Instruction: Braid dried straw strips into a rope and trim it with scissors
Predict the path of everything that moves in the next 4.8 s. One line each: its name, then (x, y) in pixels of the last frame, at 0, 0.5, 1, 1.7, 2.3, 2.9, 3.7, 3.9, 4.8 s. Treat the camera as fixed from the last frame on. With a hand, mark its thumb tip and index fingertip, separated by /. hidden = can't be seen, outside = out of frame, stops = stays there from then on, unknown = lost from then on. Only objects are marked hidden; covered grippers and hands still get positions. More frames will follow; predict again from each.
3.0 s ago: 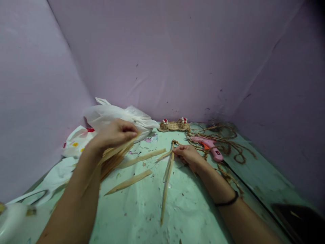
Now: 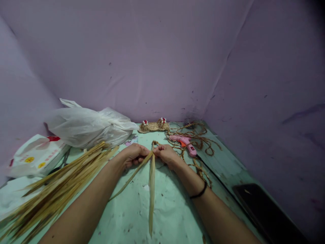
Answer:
long dried straw strip: (132, 177) (154, 190) (165, 191) (166, 189) (175, 193) (174, 187) (169, 164) (169, 173) (167, 174)
right hand: (154, 152)/(155, 155) (154, 153)/(154, 153) (155, 154)/(156, 155) (156, 154)/(156, 155) (159, 155)/(159, 157) (154, 152)/(154, 154) (165, 165)/(168, 170) (171, 176)/(173, 182) (170, 179)/(173, 186)

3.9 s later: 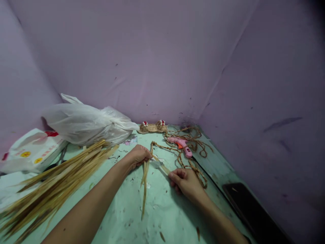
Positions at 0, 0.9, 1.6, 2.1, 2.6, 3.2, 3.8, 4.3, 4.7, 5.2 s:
left hand: (153, 157)/(150, 158) (153, 157)/(151, 158) (150, 153)/(147, 153) (145, 158)/(145, 160) (155, 159)/(153, 161) (152, 157)/(150, 158) (151, 156)/(146, 155) (149, 154)/(144, 154) (148, 157)/(148, 158) (146, 157)/(147, 160)
right hand: (169, 175)/(171, 181) (168, 178)/(171, 183) (152, 149)/(151, 145) (151, 156)/(152, 157) (154, 156)/(153, 156) (154, 156)/(153, 157) (153, 163)/(152, 162) (157, 153)/(155, 156) (151, 156)/(151, 159) (151, 157)/(151, 160)

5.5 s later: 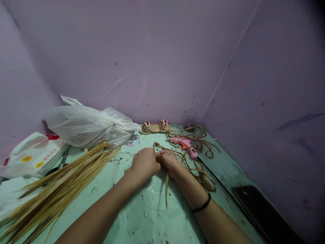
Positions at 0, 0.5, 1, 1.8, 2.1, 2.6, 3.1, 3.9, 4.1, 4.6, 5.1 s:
left hand: (154, 164)/(154, 163) (155, 158)/(156, 161) (154, 160)/(152, 159) (153, 161)/(153, 162) (153, 161)/(154, 162) (154, 161)/(151, 160) (155, 157)/(150, 158) (155, 158)/(152, 159) (156, 158)/(151, 157) (152, 161)/(151, 163) (160, 168)/(159, 169)
right hand: (157, 160)/(154, 158) (156, 160)/(155, 160) (158, 159)/(155, 160) (164, 159)/(163, 161) (162, 157)/(162, 158) (156, 167)/(155, 166) unknown

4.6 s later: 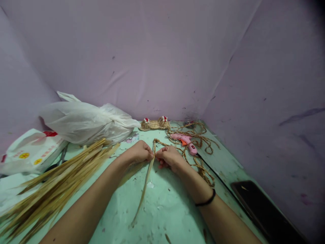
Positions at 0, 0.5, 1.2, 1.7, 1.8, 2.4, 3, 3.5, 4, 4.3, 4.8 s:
left hand: (151, 158)/(150, 160) (159, 164)/(159, 166) (156, 156)/(155, 158) (155, 159)/(152, 159) (155, 158)/(151, 159) (155, 155)/(150, 155) (152, 159)/(150, 162) (155, 163)/(155, 167) (155, 159)/(155, 161) (154, 162)/(153, 160) (153, 160)/(149, 159)
right hand: (157, 158)/(158, 158) (159, 159)/(158, 159) (157, 155)/(157, 156) (161, 158)/(161, 161) (159, 158)/(159, 162) (160, 151)/(158, 153) (157, 159)/(157, 160) (156, 160)/(156, 161) (155, 159)/(156, 159) (158, 160)/(155, 161) (155, 165)/(154, 167)

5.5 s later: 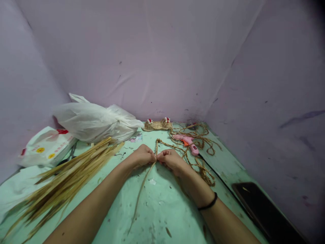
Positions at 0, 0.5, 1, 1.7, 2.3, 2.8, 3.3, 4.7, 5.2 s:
pointed dried straw strip: (111, 155) (111, 155) (111, 154) (133, 175) (128, 176) (135, 178) (135, 177) (137, 175) (142, 171)
left hand: (154, 161)/(153, 163) (103, 141)/(103, 142) (118, 148)/(119, 148) (147, 160)/(149, 162) (149, 160)/(148, 161) (154, 160)/(154, 159) stops

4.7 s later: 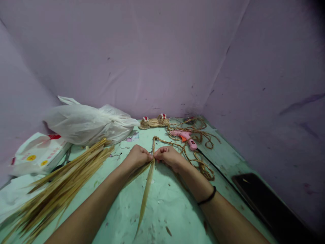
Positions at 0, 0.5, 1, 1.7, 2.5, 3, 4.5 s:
pointed dried straw strip: (135, 176) (139, 171) (153, 194) (176, 179) (176, 183) (173, 192) (167, 183)
left hand: (152, 159)/(151, 162) (150, 161)/(150, 160) (156, 158)/(153, 161) (158, 159)/(157, 158) (157, 156)/(155, 158) (157, 154)/(154, 158) (153, 157)/(150, 158)
right hand: (155, 157)/(156, 159) (154, 157)/(155, 158) (158, 158)/(156, 157) (158, 157)/(156, 157) (157, 158)/(157, 158) (157, 160)/(155, 157) (158, 150)/(158, 153)

